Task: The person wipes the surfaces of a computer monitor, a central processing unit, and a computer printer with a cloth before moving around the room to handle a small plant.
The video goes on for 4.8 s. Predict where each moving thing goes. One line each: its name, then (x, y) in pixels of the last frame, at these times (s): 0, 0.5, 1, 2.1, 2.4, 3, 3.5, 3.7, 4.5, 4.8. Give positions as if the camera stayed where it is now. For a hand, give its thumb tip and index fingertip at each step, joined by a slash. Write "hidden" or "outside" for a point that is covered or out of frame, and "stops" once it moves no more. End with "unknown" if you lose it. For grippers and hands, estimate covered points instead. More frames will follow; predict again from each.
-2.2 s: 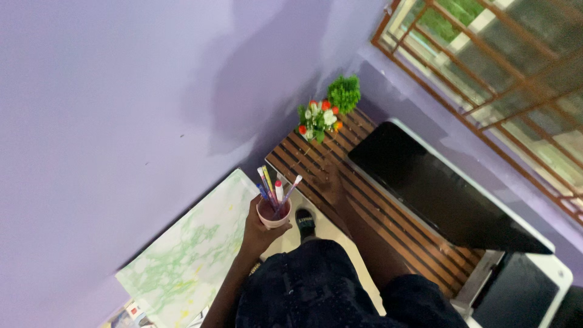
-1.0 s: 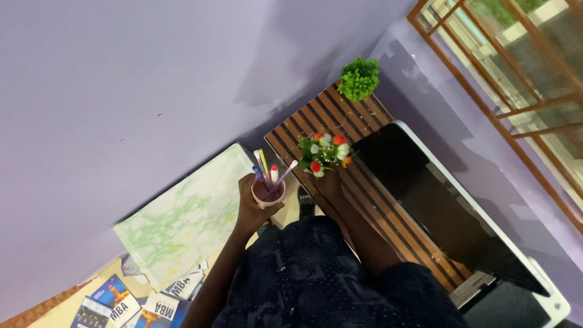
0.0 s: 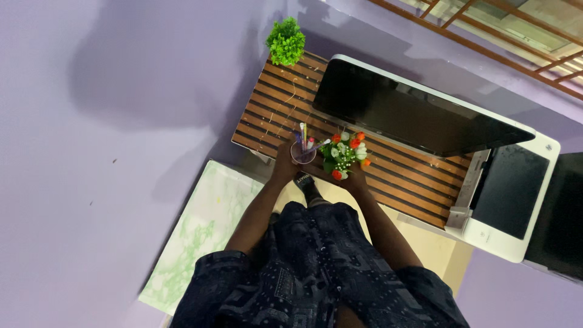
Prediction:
small green plant in white pot: (286, 42) (286, 42) (284, 34) (246, 116) (255, 130) (255, 122) (256, 121) (256, 108) (241, 131) (244, 130)
left hand: (304, 164)/(295, 142) (270, 138)/(265, 124) (296, 53)/(259, 27) (260, 135)/(248, 126) (262, 148)/(251, 138) (274, 152)/(244, 135) (265, 150)/(248, 134) (259, 151)/(244, 138) (262, 150)/(225, 137) (257, 152)/(229, 134)
right hand: (330, 175)/(339, 154) (348, 179)/(354, 166) (346, 146)/(347, 137) (263, 129)/(254, 110) (267, 144)/(257, 129) (268, 133)/(263, 120) (267, 120)/(264, 106) (268, 118)/(263, 104) (259, 151)/(251, 137) (261, 151)/(255, 132)

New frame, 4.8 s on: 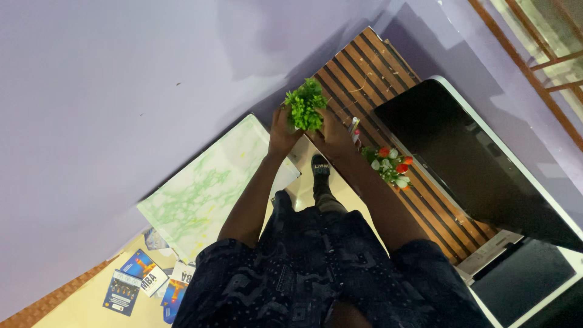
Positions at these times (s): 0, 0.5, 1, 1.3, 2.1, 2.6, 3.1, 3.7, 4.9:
small green plant in white pot: (305, 105) (299, 107) (303, 115) (304, 120) (302, 113) (304, 114) (311, 178) (405, 229) (449, 225)
left hand: (305, 130)/(289, 101) (305, 128)/(282, 100) (306, 142)/(302, 123) (304, 137)/(295, 106) (308, 142)/(278, 109) (311, 135)/(286, 112) (311, 191)/(299, 164) (393, 241)/(402, 216) (349, 217)/(344, 205)
right hand: (312, 133)/(315, 112) (305, 128)/(311, 113) (300, 134)/(304, 98) (305, 135)/(300, 116) (297, 140)/(316, 92) (295, 152)/(325, 111) (302, 211)/(335, 176) (382, 245)/(411, 233) (390, 241)/(388, 234)

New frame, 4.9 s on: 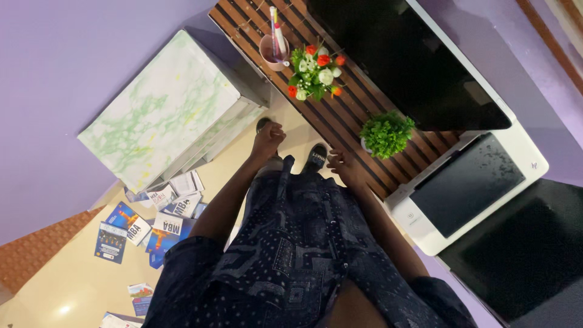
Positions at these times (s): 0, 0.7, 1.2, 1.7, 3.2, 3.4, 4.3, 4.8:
pot of orange and white flowers: (314, 74) (313, 87) (323, 111) (326, 109) (333, 104) stops
small green plant in white pot: (386, 135) (386, 135) (386, 135) (386, 135) (262, 113) (219, 101) (166, 52) (167, 50)
left hand: (287, 135)/(283, 125) (303, 103)/(306, 78) (311, 130)/(308, 102) (323, 131)/(312, 120) (270, 140)/(260, 122) (239, 128)/(228, 112) (181, 79)/(172, 71) (178, 79)/(164, 65)
right hand: (331, 159)/(332, 154) (299, 108)/(307, 96) (322, 130)/(326, 115) (339, 153)/(339, 149) (278, 138)/(273, 123) (243, 124)/(239, 107) (194, 87)/(191, 59) (195, 98)/(196, 70)

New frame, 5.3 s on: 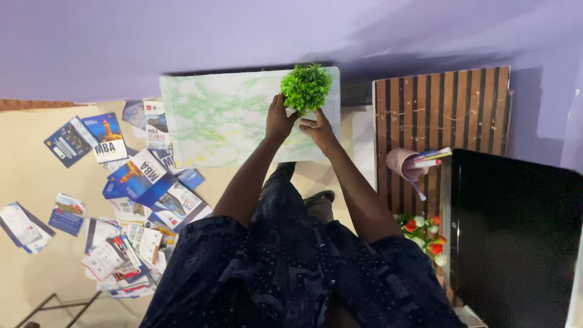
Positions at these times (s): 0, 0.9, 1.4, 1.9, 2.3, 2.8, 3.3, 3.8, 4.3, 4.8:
pot of orange and white flowers: (423, 237) (423, 237) (423, 237) (423, 237) (412, 236) (408, 232) (395, 159) (420, 90) stops
small green plant in white pot: (305, 87) (173, 119) (170, 116) stops
left hand: (297, 115)/(288, 97) (215, 135)/(198, 127) (278, 141)/(276, 133) (380, 197)/(388, 189) (383, 224)/(409, 215) (382, 219)/(398, 213) (370, 188)/(377, 166) (395, 109)/(400, 87) (391, 109)/(393, 92) (364, 159)/(374, 138)
right hand: (301, 130)/(310, 104) (210, 127)/(195, 101) (279, 138)/(278, 115) (417, 212)/(422, 207) (449, 285)/(451, 285) (389, 244)/(405, 237) (373, 187)/(384, 177) (399, 108)/(409, 102) (398, 104)/(408, 96) (361, 182)/(367, 175)

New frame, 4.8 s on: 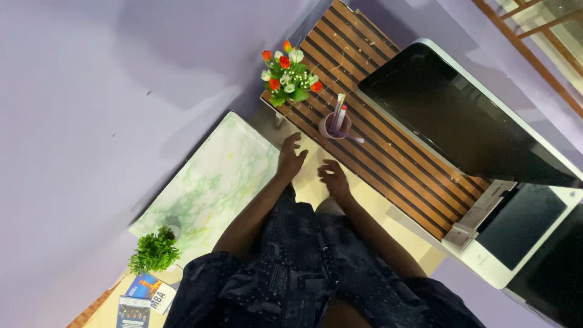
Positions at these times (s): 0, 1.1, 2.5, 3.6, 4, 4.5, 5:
pink cup of pens: (335, 126) (335, 126) (317, 114) (280, 88) (280, 88) (280, 88) (276, 95)
pot of orange and white flowers: (288, 76) (295, 56) (313, 38) (313, 38) (313, 40) (325, 35) (327, 32)
left hand: (305, 150)/(297, 131) (287, 79)/(289, 77) (309, 129)/(304, 107) (263, 102)/(258, 83) (286, 56)/(292, 44) (298, 54)/(306, 43) (265, 92)/(272, 83)
right hand: (318, 168)/(320, 158) (299, 80)/(295, 77) (312, 125)/(319, 109) (301, 98)/(304, 93) (304, 81)/(313, 63) (314, 78)/(321, 59) (280, 110)/(282, 105)

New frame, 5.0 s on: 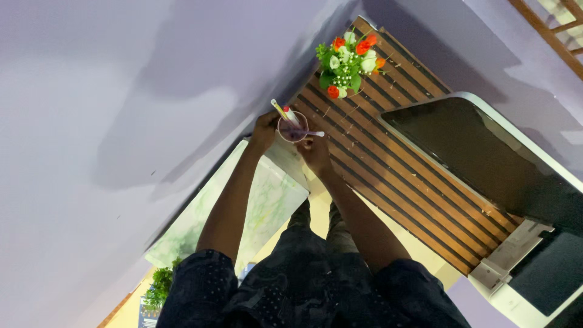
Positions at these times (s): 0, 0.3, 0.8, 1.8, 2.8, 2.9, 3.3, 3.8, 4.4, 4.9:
left hand: (281, 120)/(288, 111) (284, 121)/(290, 109) (263, 212)/(265, 207) outside outside outside outside outside outside outside
right hand: (298, 142)/(299, 136) (299, 136)/(303, 122) (348, 194)/(354, 185) (351, 252)/(357, 246) outside outside outside outside outside outside

